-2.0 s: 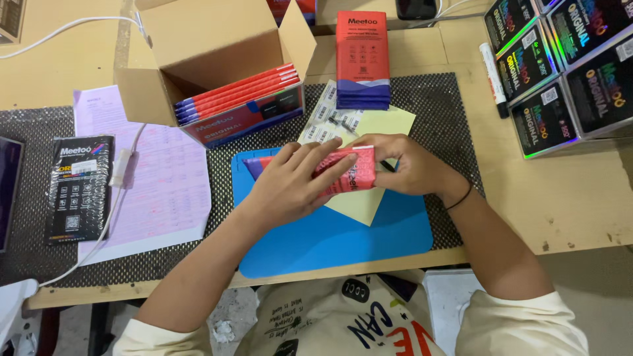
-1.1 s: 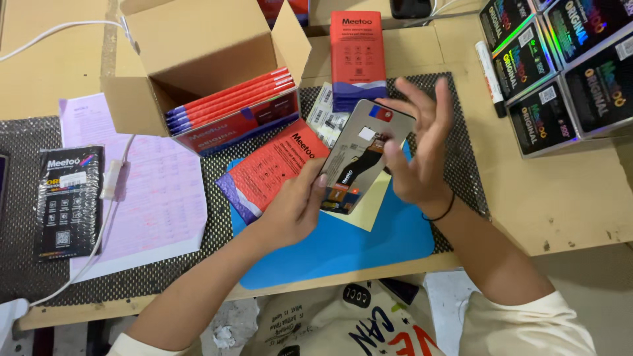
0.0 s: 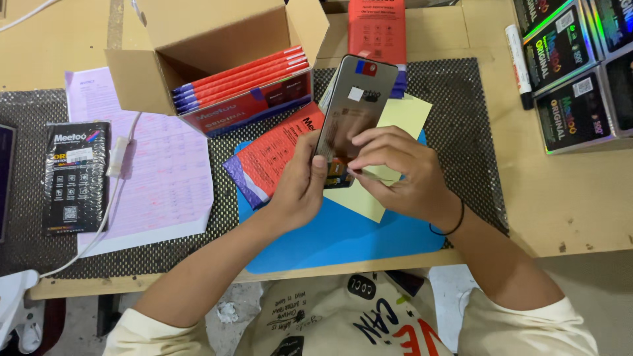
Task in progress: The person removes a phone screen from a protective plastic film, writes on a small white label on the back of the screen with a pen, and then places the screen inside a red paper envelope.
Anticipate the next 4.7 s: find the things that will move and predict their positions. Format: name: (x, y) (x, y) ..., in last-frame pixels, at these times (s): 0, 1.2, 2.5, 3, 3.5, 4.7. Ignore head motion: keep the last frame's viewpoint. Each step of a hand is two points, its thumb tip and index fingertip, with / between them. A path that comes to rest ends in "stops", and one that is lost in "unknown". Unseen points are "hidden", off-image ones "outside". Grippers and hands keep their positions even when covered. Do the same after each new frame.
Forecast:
phone screen with flex cable: (354, 119) (382, 98) (369, 106) (407, 93) (438, 63) (382, 95)
left hand: (319, 158)/(337, 139) (372, 198)/(381, 172) (353, 190)/(359, 176) (357, 189)/(357, 177) (362, 202)/(359, 165) (365, 250)/(367, 233)
right hand: (351, 166)/(347, 163) (390, 154)/(377, 141) (378, 165)/(376, 153) (398, 141)/(399, 131) (435, 94)/(431, 82) (386, 122)/(385, 126)

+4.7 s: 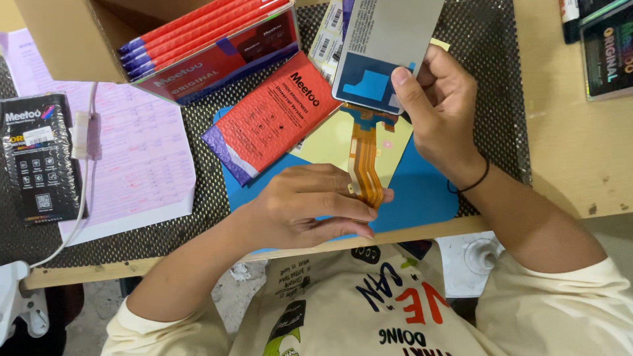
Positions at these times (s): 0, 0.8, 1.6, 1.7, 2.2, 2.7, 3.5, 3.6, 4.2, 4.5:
phone screen with flex cable: (391, 35) (360, 75) (328, 121) (313, 110) (302, 57) (372, 61) outside outside outside outside
clear printed protective film: hidden hidden hidden hidden (302, 57) (372, 61) (342, 81) (339, 85) (353, 110) (342, 110)
left hand: (372, 238)/(374, 218) (366, 184)/(378, 188) (324, 149)/(322, 141) (295, 140)/(285, 131) (219, 61)/(223, 57) (344, 140)/(335, 88) (278, 93)/(249, 66) (285, 93)/(255, 61) (289, 121)/(255, 65) (289, 123)/(253, 64)
right hand: (395, 71)/(393, 77) (393, 143)/(368, 134) (361, 122)/(341, 149) (360, 123)/(337, 111) (377, 70)/(370, 51) (456, 8)/(457, 2) (414, 98)/(423, 98) (453, 75)/(458, 76) (465, 107)/(461, 92) (456, 119)/(455, 110)

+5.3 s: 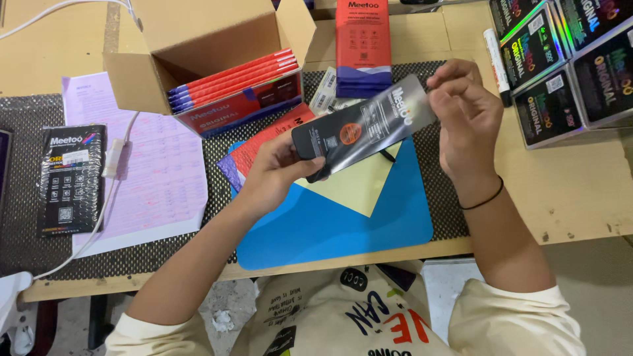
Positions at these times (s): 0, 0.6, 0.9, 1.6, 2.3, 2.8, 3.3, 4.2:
phone screen with flex cable: (356, 132) (357, 153) (350, 154) (356, 135) (337, 105) (341, 105) (346, 111) (352, 138)
clear printed protective film: (366, 126) (356, 133) (347, 142) (364, 124) (337, 105) (341, 105) (346, 111) hidden
left hand: (322, 160)/(330, 130) (301, 132)/(309, 160) (292, 125)/(311, 141) (303, 132)/(299, 164) (281, 130)/(304, 113) (298, 137)/(309, 114) (284, 135)/(307, 146) (341, 173)/(348, 146)
right hand: (432, 91)/(433, 104) (431, 92)/(426, 100) (426, 116)/(421, 121) (435, 91)/(429, 90) (446, 74)/(440, 83) (334, 170)/(320, 140) (432, 95)/(423, 47) (412, 92)/(391, 80)

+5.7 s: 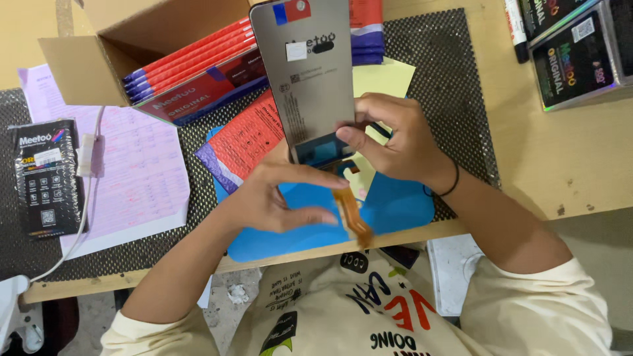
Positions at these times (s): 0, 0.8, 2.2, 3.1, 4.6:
phone screen with flex cable: (309, 79) (347, 81) (390, 59) (380, 60) (337, 83)
left hand: (307, 172)/(309, 163) (328, 171)/(336, 175) (338, 170)/(347, 167) (350, 214)/(350, 203) (335, 167)/(339, 174)
right hand: (341, 127)/(340, 125) (359, 130)/(368, 129) (398, 89)/(398, 86) (413, 54)/(413, 74) (351, 149)/(350, 126)

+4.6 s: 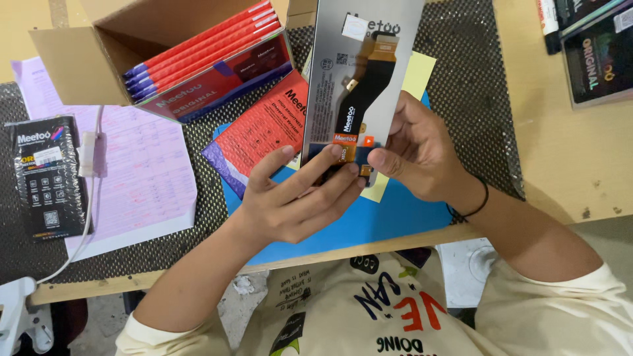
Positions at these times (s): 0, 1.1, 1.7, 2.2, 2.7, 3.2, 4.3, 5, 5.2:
phone screen with flex cable: (358, 84) (261, 56) (338, 103) (250, 57) (272, 76) (261, 74) (276, 73) (287, 75) (295, 77)
left hand: (355, 175)/(359, 183) (258, 113)/(265, 101) (326, 155)/(314, 113) (265, 121)/(279, 120) (278, 139)/(298, 137) (267, 138)/(291, 136) (276, 138)/(300, 134) (283, 136)/(305, 136) (287, 140)/(308, 142)
right hand: (373, 157)/(371, 130) (380, 84)/(381, 50) (351, 123)/(359, 94) (337, 108)/(345, 102) (339, 101)/(341, 73) (336, 93)/(336, 63) (331, 101)/(338, 66) (329, 99)/(340, 71) (331, 95)/(343, 68)

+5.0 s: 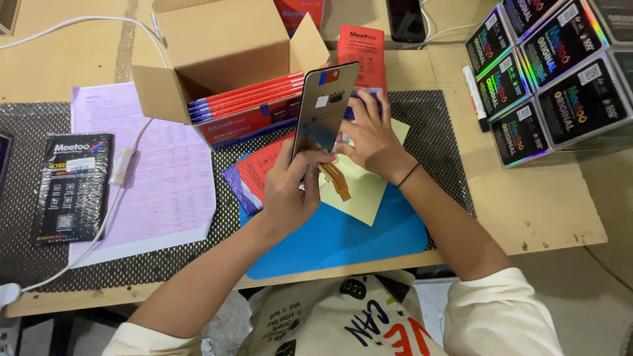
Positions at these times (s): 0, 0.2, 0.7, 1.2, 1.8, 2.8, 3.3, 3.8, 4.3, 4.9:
phone screen with flex cable: (323, 119) (328, 120) (334, 121) (332, 123) (322, 119) (344, 141) (356, 146) (309, 118) (318, 128) (331, 138)
pen with black grip: (371, 144) (371, 144) (371, 144) (371, 144) (371, 144) hidden hidden (373, 148) (449, 124) (423, 154)
small white barcode label: hidden hidden hidden hidden (370, 140) (340, 147) (352, 152) (310, 121) (319, 127) (333, 142)
left hand: (311, 160)/(330, 159) (314, 164)/(332, 164) (317, 167)/(334, 167) (317, 162)/(334, 164) (318, 159)/(332, 157) (330, 173)/(348, 174) (342, 174)/(358, 170) (312, 168)/(325, 152) (324, 172)/(330, 154) (334, 180)/(344, 167)
right hand: (332, 149)/(341, 131) (333, 147)/(343, 129) (341, 147)/(340, 125) (335, 156)/(349, 145) (361, 136)/(366, 130) (353, 138)/(363, 129) (342, 154)/(349, 140) (375, 174)/(380, 164) (394, 143)/(418, 147) (351, 149)/(370, 154)

